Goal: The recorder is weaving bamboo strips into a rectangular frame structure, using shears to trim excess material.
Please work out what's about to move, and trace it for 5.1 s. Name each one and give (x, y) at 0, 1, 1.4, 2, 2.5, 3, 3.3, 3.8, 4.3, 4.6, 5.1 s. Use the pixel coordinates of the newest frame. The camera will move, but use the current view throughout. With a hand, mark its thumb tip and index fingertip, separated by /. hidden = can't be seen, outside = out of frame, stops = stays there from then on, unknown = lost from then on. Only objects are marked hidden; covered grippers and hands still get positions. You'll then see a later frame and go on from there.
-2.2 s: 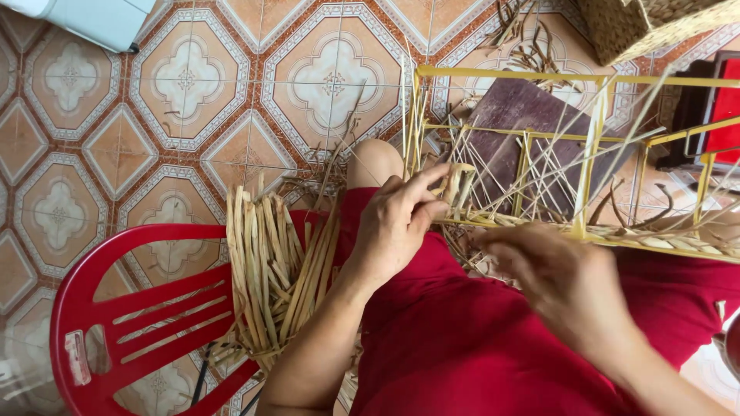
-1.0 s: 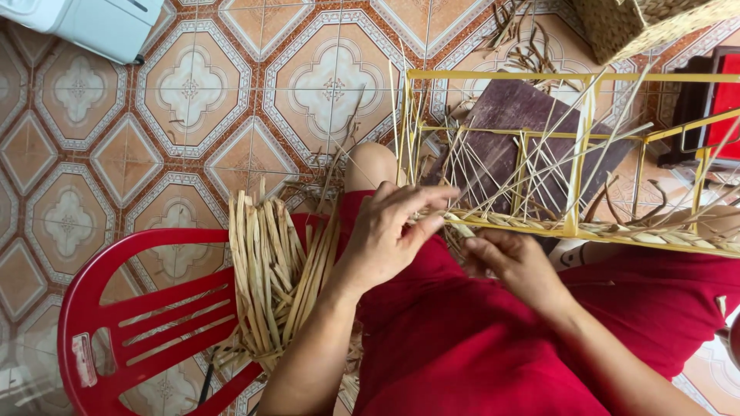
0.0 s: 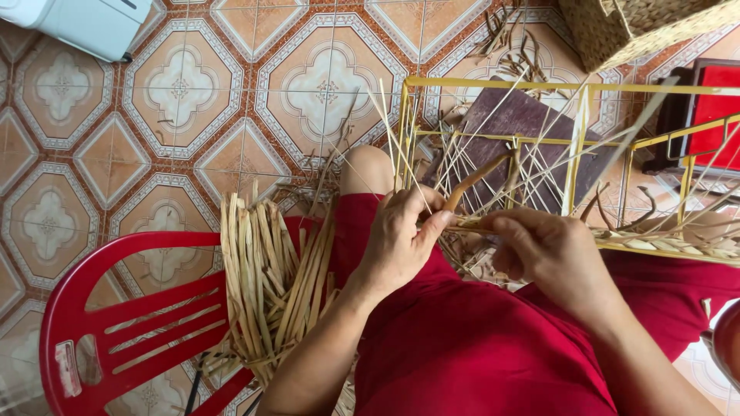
flat dried weaving strand: (472, 180) (460, 188) (468, 202) (445, 214) (459, 197) (452, 201) (446, 256) (487, 254) (446, 173) (460, 167) (460, 201)
left hand: (450, 213)/(440, 206) (448, 220)/(439, 185) (451, 232)/(440, 221) (438, 230)/(428, 215) (446, 223)/(440, 219) (441, 216)/(433, 213) (444, 218)/(435, 214) (445, 216)/(444, 215) (447, 214)/(437, 215) (448, 208)/(439, 207) (461, 238)/(444, 220)
right hand: (502, 223)/(489, 226) (485, 152)/(467, 134) (468, 198)/(455, 187) (450, 223)/(453, 211) (495, 246)/(488, 233) (459, 238)/(449, 240) (456, 293)/(453, 298) (511, 269)/(506, 300) (495, 230)/(487, 207) (479, 219)/(454, 205) (481, 177)/(479, 175)

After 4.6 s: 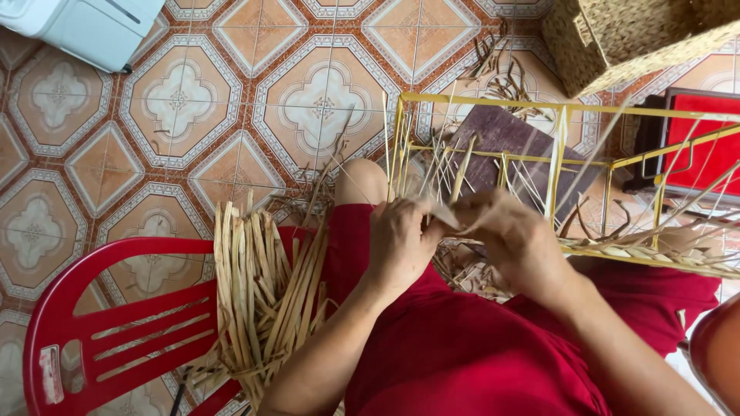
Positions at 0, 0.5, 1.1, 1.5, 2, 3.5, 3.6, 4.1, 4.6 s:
flat dried weaving strand: (460, 176) (459, 208) (454, 225) (457, 217) (466, 214) (471, 261) (470, 207) (469, 205) (464, 219)
left hand: (448, 215)/(440, 214) (460, 243)/(444, 226) (460, 243)/(439, 218) (452, 239)/(434, 202) (452, 225)/(444, 228) (460, 249)/(458, 228) (460, 237)/(453, 223) (460, 223)/(449, 206) (464, 244)/(449, 225)
right hand: (479, 224)/(456, 210) (479, 186)/(478, 184) (463, 221)/(453, 208) (462, 228)/(454, 219) (509, 246)/(508, 238) (475, 257)/(458, 278) (491, 242)/(471, 249) (500, 216)/(480, 193) (481, 203)/(477, 194)

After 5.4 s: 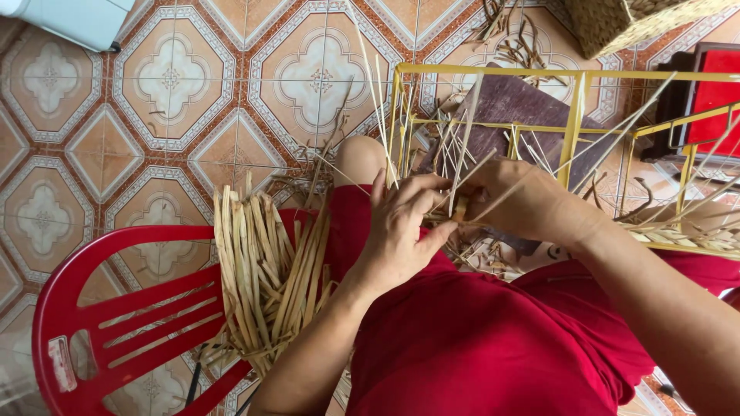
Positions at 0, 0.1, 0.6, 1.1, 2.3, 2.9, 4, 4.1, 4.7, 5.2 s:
flat dried weaving strand: (460, 208) (463, 210) (466, 209) (459, 257) (453, 231) (476, 202) (477, 203) (479, 200) (473, 201) (473, 205)
left hand: (454, 227)/(442, 206) (456, 226)/(443, 210) (461, 216)/(446, 212) (457, 215)/(442, 207) (460, 220)/(458, 210) (475, 208)/(472, 199) (479, 227)/(471, 202) (480, 226)/(472, 209) (480, 221)/(458, 197) (465, 222)/(460, 196)
right hand: (463, 217)/(462, 199) (460, 225)/(458, 208) (493, 247)/(482, 239) (485, 275)/(478, 278) (495, 234)/(489, 212) (510, 212)/(490, 170) (499, 177)/(490, 167) (496, 179)/(486, 170) (482, 199)/(476, 183) (475, 211)/(476, 197)

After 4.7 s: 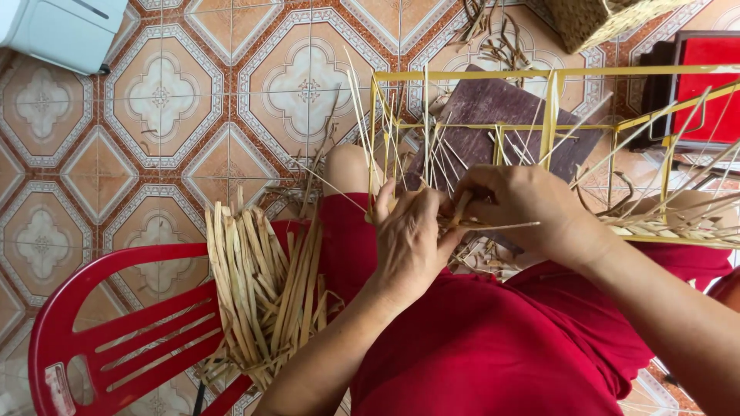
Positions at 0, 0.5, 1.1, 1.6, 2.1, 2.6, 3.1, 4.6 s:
flat dried weaving strand: (460, 207) (459, 211) (467, 206) (468, 213) (473, 243) (470, 250) (474, 212) (466, 217)
left hand: (469, 226)/(445, 204) (452, 228)/(445, 203) (454, 212)/(446, 195) (457, 213)/(454, 201) (463, 214)/(457, 198) (456, 223)/(462, 219) (467, 208)/(456, 202) (467, 228)/(445, 195)
right hand: (468, 204)/(462, 189) (462, 217)/(463, 202) (495, 258)/(488, 248) (479, 232)/(472, 238) (493, 258)/(489, 254) (477, 281)/(475, 292) (508, 223)/(496, 194) (473, 213)/(464, 191)

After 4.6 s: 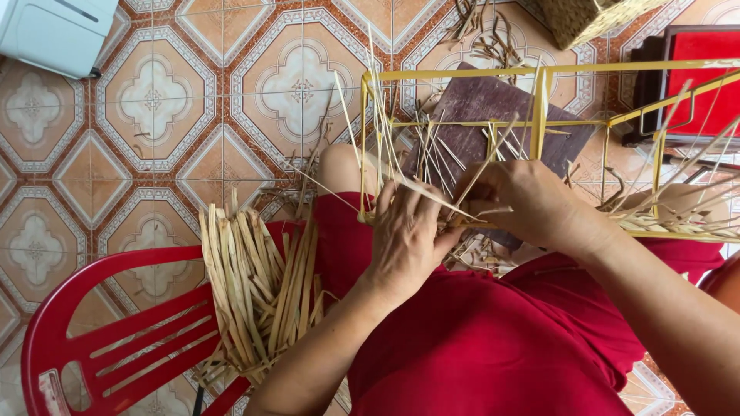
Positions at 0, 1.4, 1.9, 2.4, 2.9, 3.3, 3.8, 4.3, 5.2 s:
flat dried weaving strand: (460, 215) (474, 224) (468, 203) (465, 214) (468, 217) (474, 219) (469, 242) (486, 218) (471, 219)
left hand: (462, 226)/(439, 193) (464, 223)/(461, 218) (461, 204)/(454, 205) (465, 229)/(454, 209) (465, 228)/(448, 211) (464, 220)/(454, 217) (461, 217)/(447, 210) (465, 224)/(460, 216) (472, 223)/(464, 214)
right hand: (467, 210)/(458, 188) (500, 239)/(481, 249) (488, 186)/(466, 177) (471, 203)/(467, 191) (470, 217)/(462, 201) (504, 248)/(500, 230) (492, 253)/(482, 263) (503, 234)/(488, 231) (489, 227)/(485, 205)

